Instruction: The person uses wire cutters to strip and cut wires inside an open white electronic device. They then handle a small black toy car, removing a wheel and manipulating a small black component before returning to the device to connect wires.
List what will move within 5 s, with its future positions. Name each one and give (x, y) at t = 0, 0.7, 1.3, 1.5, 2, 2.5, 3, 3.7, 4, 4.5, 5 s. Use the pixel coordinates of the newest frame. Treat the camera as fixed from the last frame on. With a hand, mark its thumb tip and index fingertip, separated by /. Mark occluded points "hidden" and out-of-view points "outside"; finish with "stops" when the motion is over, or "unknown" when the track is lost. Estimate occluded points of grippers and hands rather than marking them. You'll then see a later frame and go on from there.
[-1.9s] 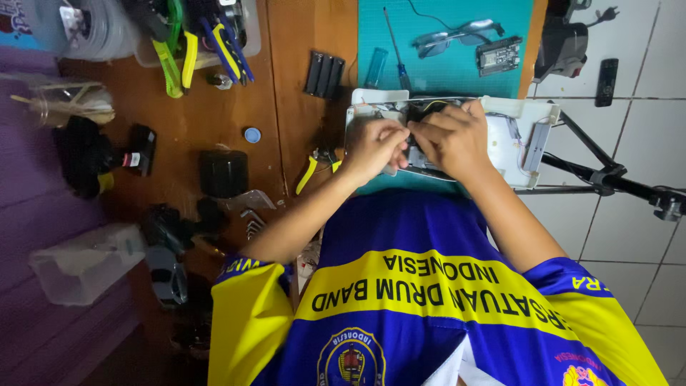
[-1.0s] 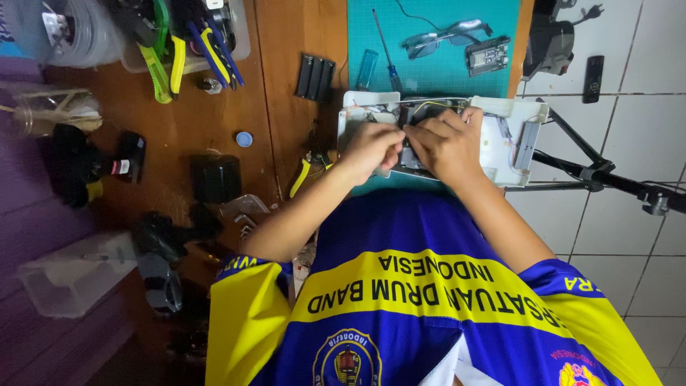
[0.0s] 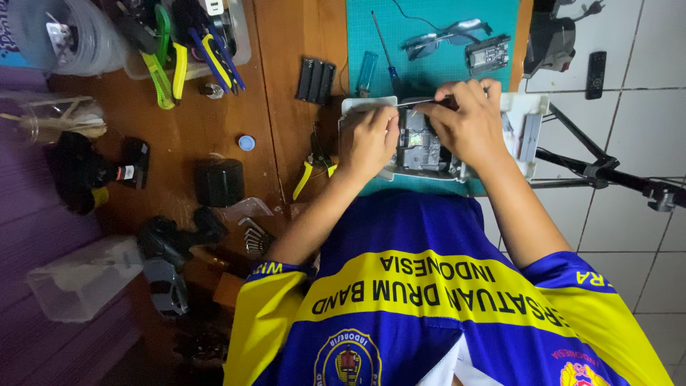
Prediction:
yellow-handled wire stripper: (316, 163) (316, 163) (316, 163) (315, 167) (312, 168) (301, 161) (338, 165) (358, 166) (358, 167) (362, 167) (372, 168)
left hand: (396, 117)/(393, 115) (398, 119)/(397, 114) (321, 164)/(282, 151) (354, 192)/(295, 167) (336, 204)/(292, 175) (321, 196)/(275, 163) (349, 204)/(311, 162) (363, 208)/(334, 167) (367, 208)/(335, 168) (373, 204)/(350, 174) (384, 210)/(354, 172)
right hand: (432, 117)/(419, 111) (405, 124)/(408, 114) (412, 125)/(405, 115) (408, 139)/(413, 129) (399, 129)/(404, 118) (391, 144)/(388, 134) (395, 142)/(392, 130) (395, 128)/(397, 123) (395, 129)/(397, 124) (395, 128)/(396, 121) (396, 127)/(403, 128)

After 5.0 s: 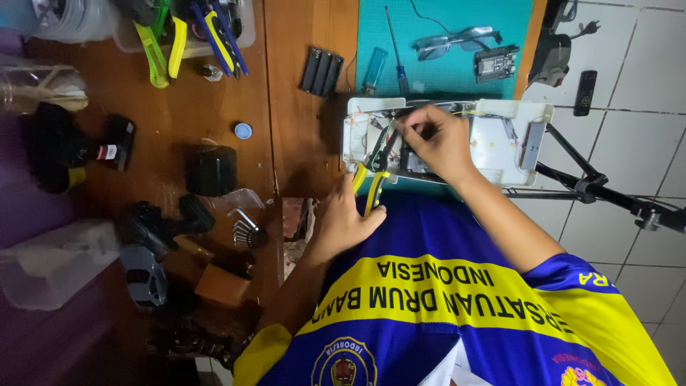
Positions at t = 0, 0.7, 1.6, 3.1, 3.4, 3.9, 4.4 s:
yellow-handled wire stripper: (375, 165) (321, 186) (336, 185) (295, 173) (295, 173) (295, 179) (359, 184)
left hand: (382, 209)/(354, 168) (309, 228)/(344, 182) (317, 219)/(332, 178) (320, 180)/(289, 152) (327, 181)/(285, 151) (320, 195)/(268, 170) (379, 204)/(352, 190)
right hand: (401, 125)/(409, 127) (403, 128)/(413, 130) (403, 138)/(378, 125) (392, 136)/(381, 126) (392, 137)/(380, 126) (398, 135)/(400, 133) (394, 128)/(415, 135)

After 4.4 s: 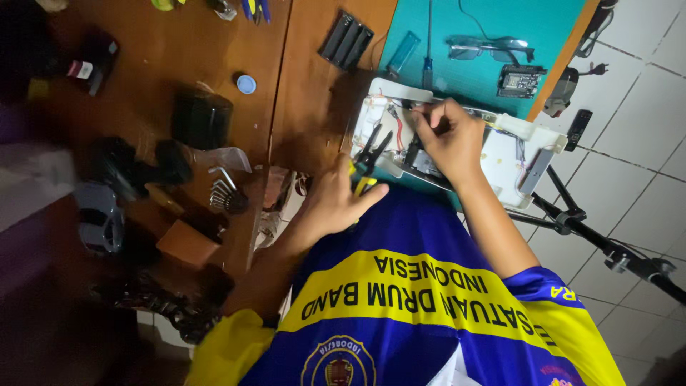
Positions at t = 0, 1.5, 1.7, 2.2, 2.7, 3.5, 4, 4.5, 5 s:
yellow-handled wire stripper: (364, 165) (389, 142) (388, 140) (388, 141) (387, 141) (389, 139) (388, 141) (368, 119) (369, 136)
left hand: (383, 190)/(354, 170) (409, 160)/(368, 144) (408, 160)/(368, 143) (404, 161)/(369, 149) (405, 162)/(375, 162) (405, 160)/(372, 149) (401, 156)/(359, 132) (392, 134)/(363, 121) (389, 157)/(356, 135)
right hand: (415, 114)/(435, 127) (415, 116)/(435, 132) (414, 116)/(435, 131) (415, 114)/(434, 131) (412, 117)/(431, 128) (412, 115)/(432, 124) (413, 118)/(428, 125) (425, 108)/(440, 115) (426, 103)/(446, 112)

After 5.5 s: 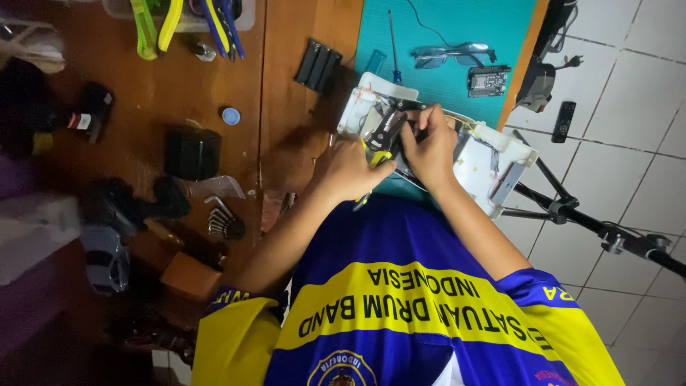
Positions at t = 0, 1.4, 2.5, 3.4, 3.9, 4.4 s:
yellow-handled wire stripper: (376, 148) (368, 149) (303, 151) stops
left hand: (394, 167)/(366, 159) (390, 164)/(356, 140) (386, 132)/(386, 125) (413, 120)/(411, 116) stops
right hand: (405, 125)/(422, 127) (403, 123)/(420, 128) (422, 122)/(425, 120) (420, 124)/(425, 114) stops

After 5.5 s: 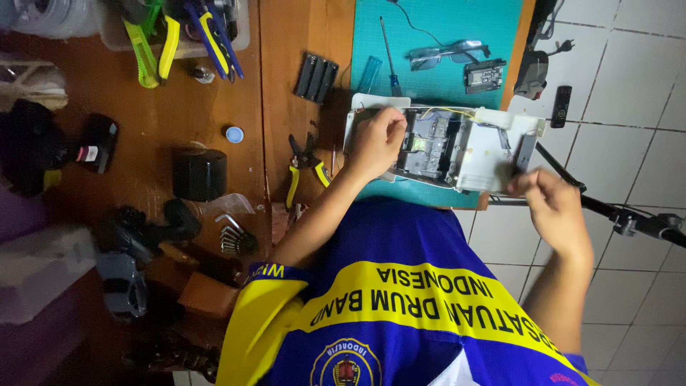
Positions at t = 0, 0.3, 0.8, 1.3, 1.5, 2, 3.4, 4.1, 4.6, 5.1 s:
left hand: (403, 125)/(401, 124) (403, 126)/(400, 124) (397, 117)/(397, 113) (394, 117)/(394, 113) (399, 120)/(399, 115) (410, 122)/(409, 119) (414, 126)/(412, 121) stops
right hand: (527, 186)/(517, 189) (512, 246)/(520, 230) (446, 120)/(433, 112) (430, 126)/(430, 113) (434, 124)/(433, 115) (436, 128)/(423, 118) (423, 122)/(430, 116) (420, 124)/(425, 117) (421, 126)/(425, 118) (412, 131)/(418, 118)

